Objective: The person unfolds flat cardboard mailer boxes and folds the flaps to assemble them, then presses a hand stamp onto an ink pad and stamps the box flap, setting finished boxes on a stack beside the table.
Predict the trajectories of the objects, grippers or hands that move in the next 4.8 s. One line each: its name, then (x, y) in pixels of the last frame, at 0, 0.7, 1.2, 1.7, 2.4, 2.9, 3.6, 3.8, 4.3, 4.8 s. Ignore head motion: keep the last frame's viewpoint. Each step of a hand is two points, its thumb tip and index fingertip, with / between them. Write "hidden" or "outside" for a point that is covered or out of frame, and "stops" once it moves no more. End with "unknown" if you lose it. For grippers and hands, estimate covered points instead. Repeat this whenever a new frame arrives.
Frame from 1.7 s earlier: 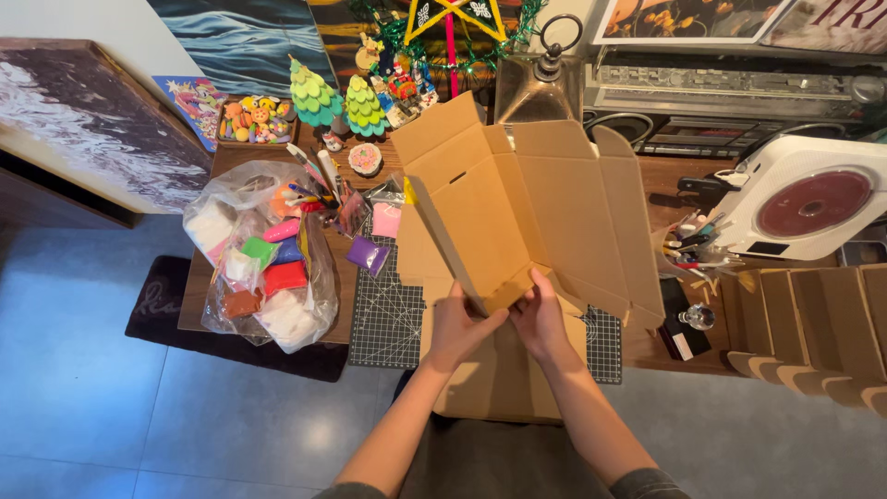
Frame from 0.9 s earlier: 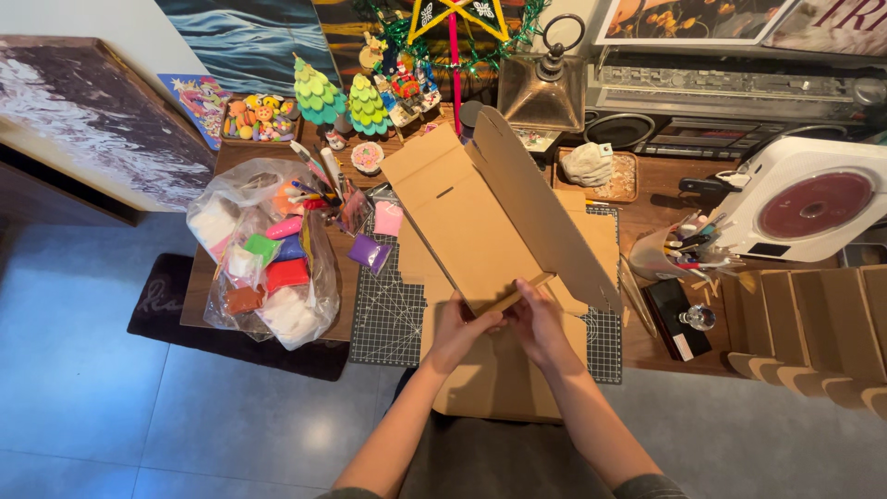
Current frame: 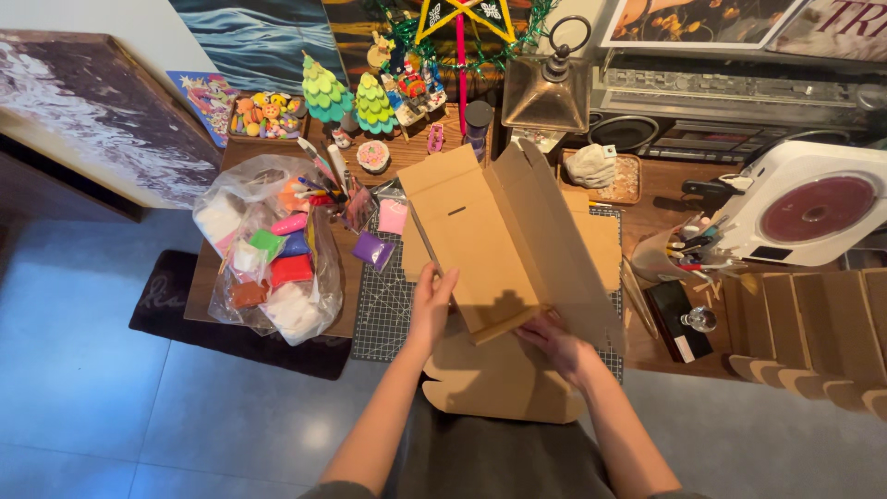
brown cardboard mailer box: (504, 249) (537, 315) (539, 325) (529, 327) (535, 351) (527, 350) (538, 360) stops
left hand: (454, 271)/(452, 262) (463, 280)/(482, 282) (471, 282)/(485, 275) (461, 270)/(474, 249) (465, 277)/(486, 280) (463, 277)/(481, 274) (472, 286)/(484, 288) stops
right hand: (535, 314)/(522, 305) (555, 303)/(544, 279) (558, 296)/(550, 269) (559, 292)/(557, 254) (554, 284)/(535, 265) (547, 280)/(528, 265) (555, 286)/(535, 271) (555, 288)/(536, 274) stops

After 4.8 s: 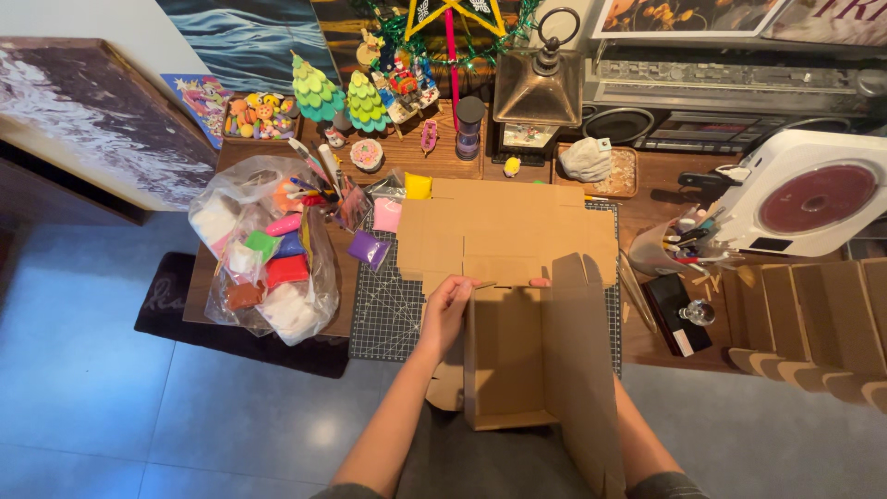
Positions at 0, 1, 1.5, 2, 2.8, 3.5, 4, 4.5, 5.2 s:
brown cardboard mailer box: (534, 358) (533, 338) (523, 337) (526, 331) (528, 331) (530, 281) (544, 244) (549, 230) (539, 254)
left hand: (468, 283)/(479, 288) (463, 263)/(475, 272) (454, 266)/(471, 275) (456, 267)/(462, 250) (461, 265)/(470, 256) (453, 223)/(460, 215) (477, 186)/(469, 180) (469, 164)/(465, 163) (455, 202)/(449, 195)
right hand: (553, 286)/(534, 274) (552, 267)/(533, 257) (557, 278)/(530, 266) (549, 265)/(539, 248) (566, 259)/(543, 264) (585, 227)/(555, 209) (611, 176)/(571, 188) (640, 148)/(590, 155) (604, 183)/(566, 191)

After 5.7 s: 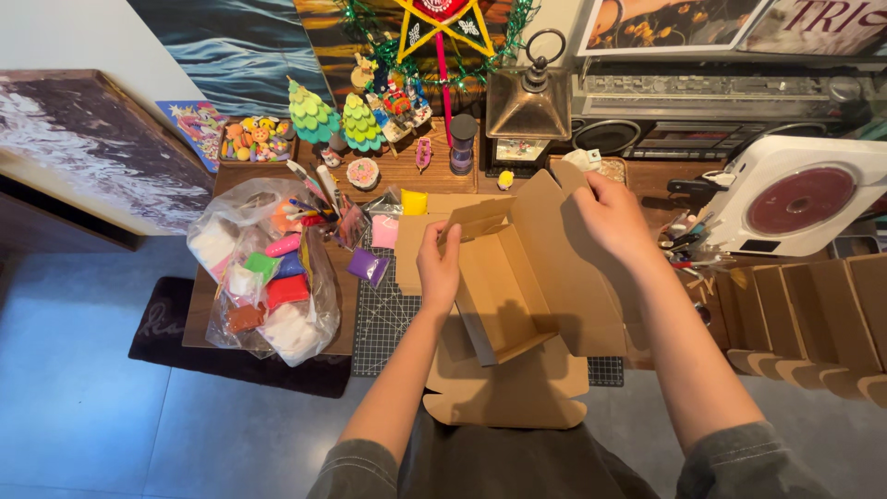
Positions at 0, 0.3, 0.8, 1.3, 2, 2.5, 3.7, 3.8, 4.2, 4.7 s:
left hand: (456, 229)/(454, 227) (474, 242)/(464, 240) (457, 263)/(470, 232) (457, 278)/(471, 240) (484, 302)/(469, 250) (474, 341)/(449, 250) (467, 329)/(456, 260) (468, 322)/(455, 257) (460, 339)/(463, 267) (477, 282)/(467, 252)
right hand: (580, 190)/(576, 191) (574, 186)/(569, 172) (514, 204)/(503, 177) (480, 251)/(481, 224) (477, 252)/(478, 257) (471, 288)/(465, 267) (468, 320)/(476, 300) (471, 317)/(477, 297) (470, 314)/(473, 295) (470, 298)/(468, 283)

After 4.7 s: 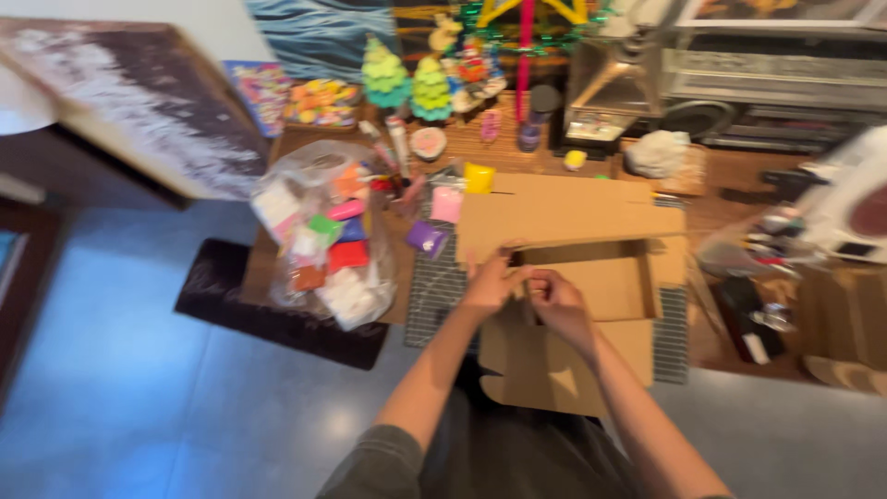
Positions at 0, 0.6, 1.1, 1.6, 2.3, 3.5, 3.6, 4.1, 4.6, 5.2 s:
brown cardboard mailer box: (588, 272) (586, 275) (584, 281) (567, 279) (577, 236) (352, 247) (334, 249) (418, 196) (607, 168) outside
left hand: (539, 262)/(528, 232) (535, 261)/(526, 235) (522, 270)/(513, 243) (514, 263)/(505, 253) (523, 206)/(520, 179) (292, 307)/(301, 313) (267, 329)/(295, 327) (353, 257)/(369, 254) (517, 178)/(532, 192) (817, 290)/(785, 291)
right hand: (526, 279)/(524, 264) (521, 280)/(519, 278) (515, 286)/(515, 280) (627, 275)/(646, 271) (620, 221)/(643, 219) (398, 213)/(397, 224) (378, 203)/(382, 220) (465, 148)/(454, 162) (665, 160)/(650, 171) outside

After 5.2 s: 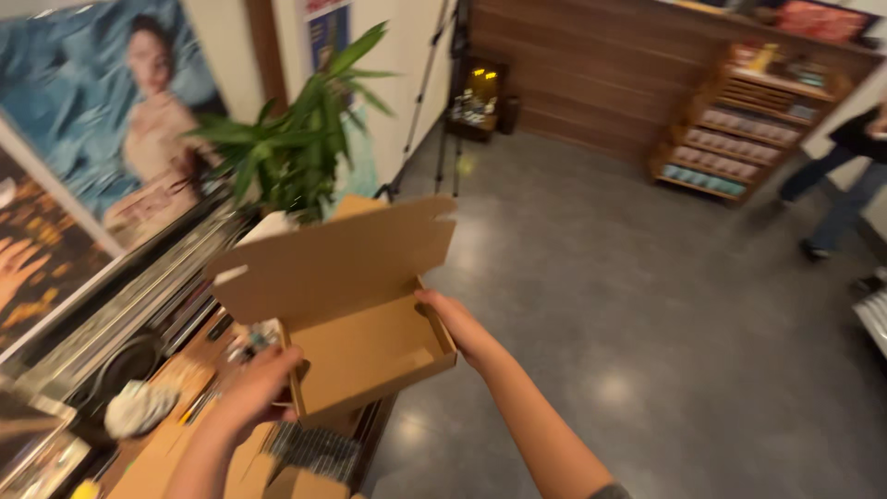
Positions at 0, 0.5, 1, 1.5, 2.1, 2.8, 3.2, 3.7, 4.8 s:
brown cardboard mailer box: (353, 316) (459, 344) (462, 354) (338, 401) outside outside outside outside outside
left hand: (297, 352)/(300, 362) (423, 353)/(410, 339) (410, 373)/(393, 349) (277, 458)/(263, 453) outside outside outside outside outside
right hand: (422, 295)/(409, 304) (529, 352)/(522, 360) (502, 361)/(515, 354) (392, 401)/(403, 386) (219, 486)/(218, 440) (235, 492)/(229, 464) (209, 480)/(199, 466) (197, 455)/(178, 451) (214, 439)/(208, 444)

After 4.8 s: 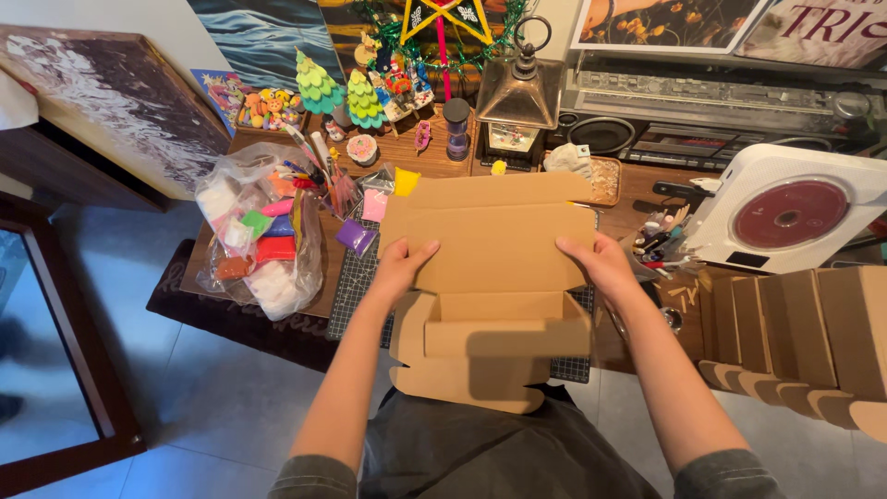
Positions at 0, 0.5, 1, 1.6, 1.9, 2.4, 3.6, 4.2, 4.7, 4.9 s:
brown cardboard mailer box: (496, 277) (511, 267) (486, 296) (491, 295) (490, 292) (493, 257) (507, 263) (505, 282) stops
left hand: (437, 242)/(440, 241) (443, 238)/(451, 234) (419, 239)/(422, 238) (434, 246)/(425, 235) (436, 233)/(426, 217) (427, 209)/(414, 210) (459, 286)/(447, 239) (418, 322)/(446, 270) (438, 291)/(446, 272) (449, 288)/(441, 267)
right hand: (560, 239)/(554, 234) (563, 233)/(553, 231) (553, 234)/(540, 231) (550, 248)/(563, 249) (568, 230)/(573, 223) (571, 203)/(582, 207) (562, 272)/(558, 231) (589, 299)/(572, 285) (559, 277)/(553, 274) (554, 278)/(554, 270)

